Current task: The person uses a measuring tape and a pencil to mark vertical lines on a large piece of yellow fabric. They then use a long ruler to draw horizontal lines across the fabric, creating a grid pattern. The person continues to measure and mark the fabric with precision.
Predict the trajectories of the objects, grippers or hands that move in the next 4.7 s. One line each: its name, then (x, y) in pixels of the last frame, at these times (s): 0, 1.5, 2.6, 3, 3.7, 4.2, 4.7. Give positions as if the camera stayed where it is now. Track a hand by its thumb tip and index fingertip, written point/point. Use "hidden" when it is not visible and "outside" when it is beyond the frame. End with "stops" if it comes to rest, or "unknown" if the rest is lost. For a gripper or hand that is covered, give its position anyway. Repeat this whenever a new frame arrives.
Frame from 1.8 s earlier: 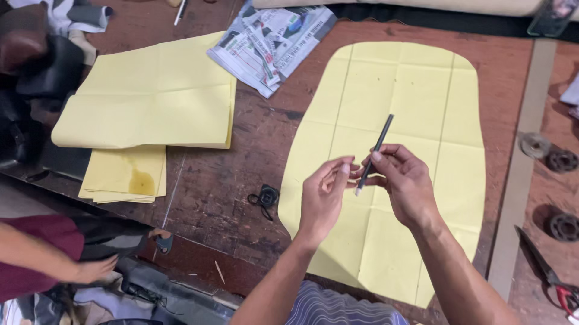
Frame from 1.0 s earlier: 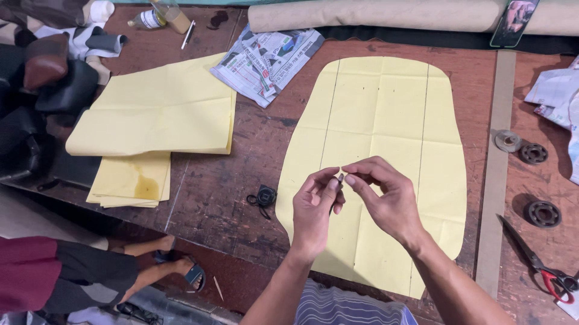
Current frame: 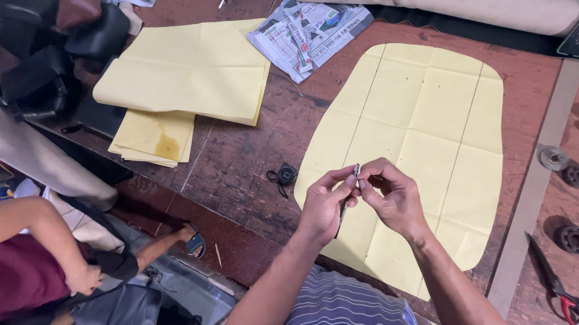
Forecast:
black peel-off pencil: (346, 200) (343, 196) (364, 200) (373, 205) (371, 206) (370, 218) (364, 217)
thin white paper strip: (356, 170) (330, 182) (346, 188) (350, 186) (335, 193) (326, 209) (320, 217)
left hand: (352, 180)/(357, 170) (333, 190)/(333, 182) (341, 193)/(343, 190) (337, 194)/(338, 191) (306, 206)/(306, 205) (295, 226)/(295, 225) (287, 238)/(287, 237)
right hand: (359, 183)/(359, 179) (343, 202)/(336, 197) (365, 196)/(358, 197) (366, 197)/(364, 188) (368, 188)/(359, 194) (359, 201)/(358, 201) (359, 203)/(353, 203)

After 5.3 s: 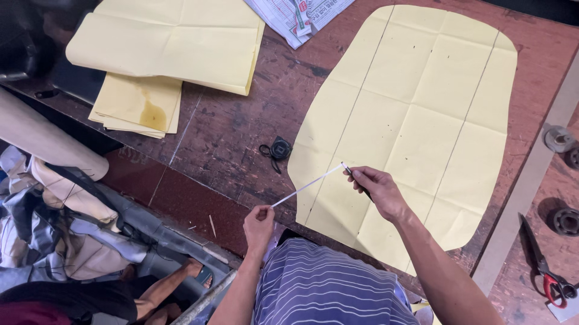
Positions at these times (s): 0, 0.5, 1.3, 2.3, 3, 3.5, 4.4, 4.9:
black peel-off pencil: (360, 185) (360, 185) (357, 179) (388, 208) (402, 219) (347, 222) (442, 252) (437, 251)
black tape measure: (280, 149) (280, 149) (280, 149) (280, 149) (302, 138) (351, 174) (317, 174) (335, 183)
left hand: (271, 208)/(270, 207) (264, 212)/(263, 210) (259, 220)/(257, 218) (278, 197)/(264, 175) (295, 172)/(287, 148) (312, 197)/(320, 204) (294, 197)/(297, 192) (313, 203)/(311, 200)
right hand: (354, 173)/(345, 173) (351, 180)/(350, 171) (355, 181)/(355, 173) (386, 200)/(382, 201) (380, 220)/(405, 198) (331, 214)/(333, 208) (427, 246)/(429, 242) (424, 244)/(427, 244)

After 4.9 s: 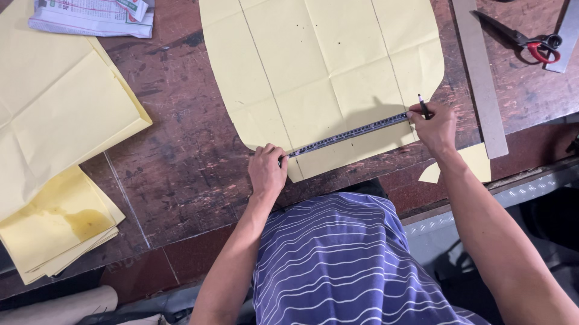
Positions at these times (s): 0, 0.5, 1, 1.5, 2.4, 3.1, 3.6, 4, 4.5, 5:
black peel-off pencil: (425, 111) (427, 121) (361, 148) (360, 153) (357, 150) (423, 138) (411, 140) (403, 141) (399, 139) (398, 136)
right hand: (410, 114)/(412, 111) (427, 113)/(421, 97) (351, 148)/(344, 154) (342, 153)/(339, 148) (339, 151)/(335, 146) (400, 134)/(395, 129) (392, 138)/(389, 130) (384, 140)/(382, 132) (380, 138)/(377, 130) (379, 136)/(376, 128)

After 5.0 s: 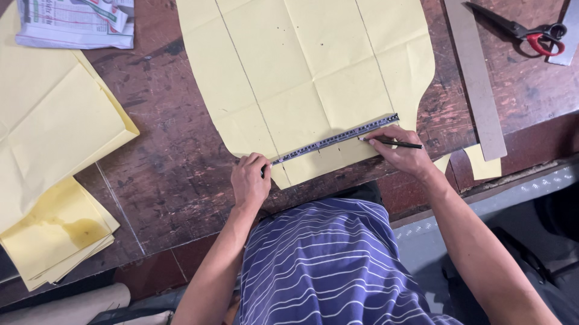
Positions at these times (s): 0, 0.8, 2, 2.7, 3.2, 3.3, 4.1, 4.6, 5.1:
black peel-off pencil: (392, 142) (399, 85) (326, 93) (503, 82) (504, 103) (497, 101) (361, 172) (364, 199) (364, 209)
black tape measure: (260, 170) (235, 179) (238, 184) (231, 164) (226, 112) stops
long brown ruler: (464, 27) (464, 27) (464, 27) outside outside outside (294, 36) (293, 38) (301, 55)
left hand: (269, 167)/(268, 166) (250, 169)/(246, 169) (246, 178)/(245, 183) (233, 144)/(207, 140) (302, 100)/(289, 68) (303, 101)/(291, 70) (300, 45)/outside (302, 56)/(278, 0) (299, 71)/(283, 7)
right hand: (371, 142)/(368, 134) (380, 89)/(376, 72) (310, 109)/(293, 97) (461, 90)/(495, 70) (481, 92)/(479, 83) (476, 94)/(479, 81) (331, 172)/(355, 144) (339, 194)/(354, 173) (340, 204)/(355, 181)

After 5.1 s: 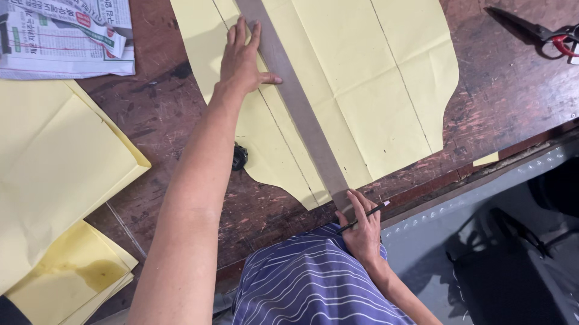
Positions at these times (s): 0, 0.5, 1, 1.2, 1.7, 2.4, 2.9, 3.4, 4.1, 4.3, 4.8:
black peel-off pencil: (363, 217) (366, 216) (358, 220) (358, 220) (355, 225) (358, 226) (363, 231) (364, 236) (362, 241) stops
long brown ruler: (285, 77) (282, 76) (275, 74) (274, 73) (277, 79) (274, 80) (280, 92) (282, 97) (281, 101) stops
left hand: (281, 85)/(257, 22) (278, 85)/(253, 22) (278, 90)/(255, 28) (278, 90)/(255, 28) (279, 94)/(256, 31) (280, 97)/(255, 34) (282, 103)/(255, 44) (283, 109)/(257, 52) (283, 113)/(258, 56) stops
right hand: (339, 214)/(351, 191) (341, 213)/(352, 191) (336, 216)/(347, 194) (336, 217)/(347, 194) (335, 220)/(346, 198) (335, 221)/(346, 200) (339, 227)/(349, 205) (342, 231)/(351, 210) (342, 234)/(348, 215) stops

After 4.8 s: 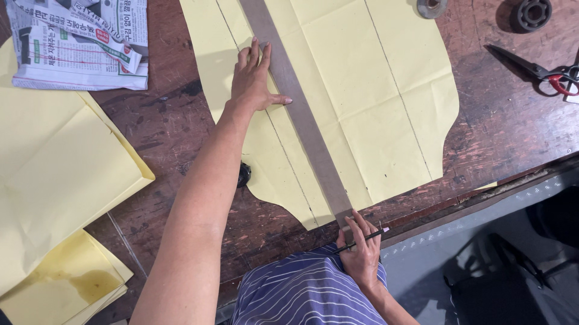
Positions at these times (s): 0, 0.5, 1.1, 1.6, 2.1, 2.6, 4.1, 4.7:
black peel-off pencil: (361, 241) (366, 237) (330, 122) outside hidden hidden (372, 225) (373, 222)
long brown ruler: (295, 99) (294, 97) (292, 110) (276, 89) (280, 99) (291, 102) (308, 91) (308, 88)
left hand: (289, 106)/(266, 44) (288, 106)/(265, 43) (286, 111)/(263, 46) (281, 117)/(258, 59) (281, 113)/(256, 52) (285, 105)/(262, 38) (299, 94)/(275, 27) (298, 90)/(273, 22)
right hand: (342, 232)/(349, 218) (343, 232)/(355, 213) (326, 119)/(322, 112) outside unknown

